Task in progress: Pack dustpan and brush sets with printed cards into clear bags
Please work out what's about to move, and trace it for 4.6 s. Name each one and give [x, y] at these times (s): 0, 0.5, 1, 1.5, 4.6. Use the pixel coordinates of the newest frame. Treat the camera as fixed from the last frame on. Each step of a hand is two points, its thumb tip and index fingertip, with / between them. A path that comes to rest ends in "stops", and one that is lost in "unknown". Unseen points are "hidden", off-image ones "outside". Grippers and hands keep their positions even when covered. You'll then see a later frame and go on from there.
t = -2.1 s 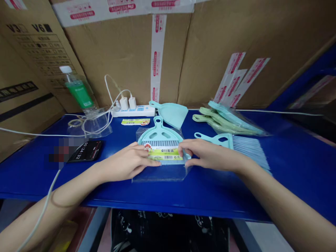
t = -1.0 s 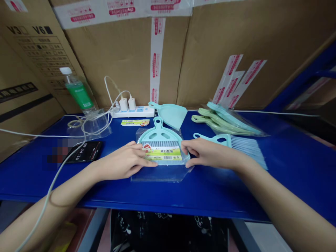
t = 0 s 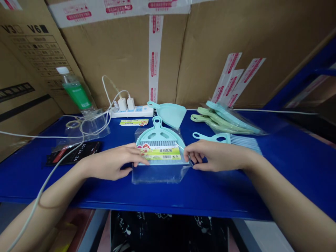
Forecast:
left hand: [130, 166]/[151, 168] [140, 169]/[149, 165] [141, 169]/[149, 165] [140, 174]/[148, 165] unknown
right hand: [196, 165]/[189, 166] [185, 169]/[188, 164] [184, 169]/[188, 165] [184, 169]/[187, 165] [181, 162]/[189, 162]

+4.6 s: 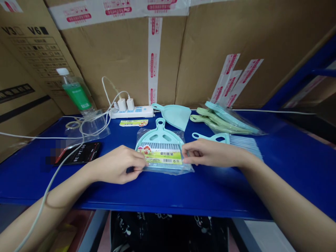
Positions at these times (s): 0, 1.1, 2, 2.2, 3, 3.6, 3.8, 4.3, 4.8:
right hand: [181, 162]/[189, 162] [187, 197]/[184, 178] [179, 177]/[181, 177] [177, 175]/[185, 178] [179, 170]/[189, 172] [177, 166]/[186, 171] [176, 162]/[187, 166] [177, 161]/[189, 163] [181, 162]/[193, 164]

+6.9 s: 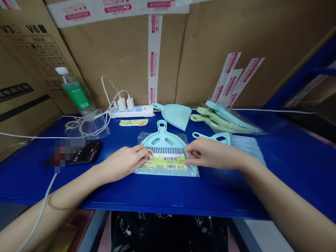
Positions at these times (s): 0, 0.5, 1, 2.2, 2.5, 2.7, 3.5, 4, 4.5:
left hand: [147, 158]/[144, 162] [147, 158]/[145, 163] [148, 158]/[146, 162] [146, 158]/[145, 163] [144, 156]/[150, 159] [148, 160]/[162, 164] [147, 160]/[162, 164] [148, 161]/[162, 164] [143, 160]/[157, 164]
right hand: [183, 163]/[200, 160] [184, 164]/[191, 163] [186, 162]/[195, 158] [191, 162]/[191, 163] [189, 161]/[192, 164] [184, 165]/[189, 163] [186, 164]/[202, 165] [173, 163]/[169, 165] [182, 169]/[176, 169]

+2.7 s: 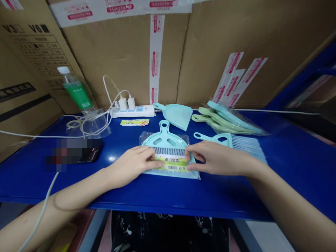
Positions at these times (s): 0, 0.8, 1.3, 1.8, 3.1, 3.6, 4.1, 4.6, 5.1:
left hand: [149, 160]/[163, 164] [148, 160]/[163, 164] [149, 161]/[163, 165] [144, 160]/[158, 164] [150, 159]/[148, 160] [147, 162]/[163, 160] [147, 161]/[164, 160] [142, 159]/[155, 162] [133, 154]/[141, 163]
right hand: [185, 166]/[190, 164] [187, 165]/[203, 166] [174, 163]/[170, 166] [183, 169]/[177, 169] [182, 163]/[197, 170] [179, 160]/[184, 169] [175, 166]/[167, 167] [183, 165]/[187, 172] [187, 164]/[204, 170]

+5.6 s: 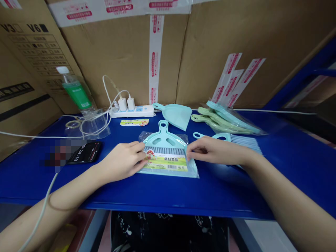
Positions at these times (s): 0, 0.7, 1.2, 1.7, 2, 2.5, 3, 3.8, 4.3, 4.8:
left hand: [148, 158]/[141, 162] [144, 161]/[163, 161] [138, 160]/[153, 163] [130, 156]/[141, 164] [130, 157]/[141, 164] [133, 159]/[139, 166] [142, 158]/[143, 159] [144, 161]/[159, 160] [139, 159]/[149, 163] [135, 157]/[142, 165]
right hand: [185, 157]/[193, 165] [171, 168]/[167, 167] [180, 166]/[186, 172] [186, 163]/[194, 169] [185, 163]/[197, 169] [185, 163]/[196, 169] [183, 157]/[189, 165] [173, 165]/[168, 167] [181, 164]/[183, 172] [185, 165]/[202, 174]

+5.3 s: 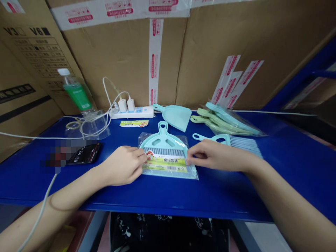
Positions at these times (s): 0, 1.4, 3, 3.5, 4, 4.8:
light blue dustpan and brush set in clear bag with printed card: [165, 151] [159, 142] [216, 100] [222, 104] [228, 108] [228, 108]
left hand: [142, 162]/[143, 165] [148, 161]/[146, 159] [145, 162]/[154, 158] [145, 162]/[151, 159] stops
right hand: [182, 163]/[200, 169] [173, 141]/[168, 138] [228, 108]/[227, 99] unknown

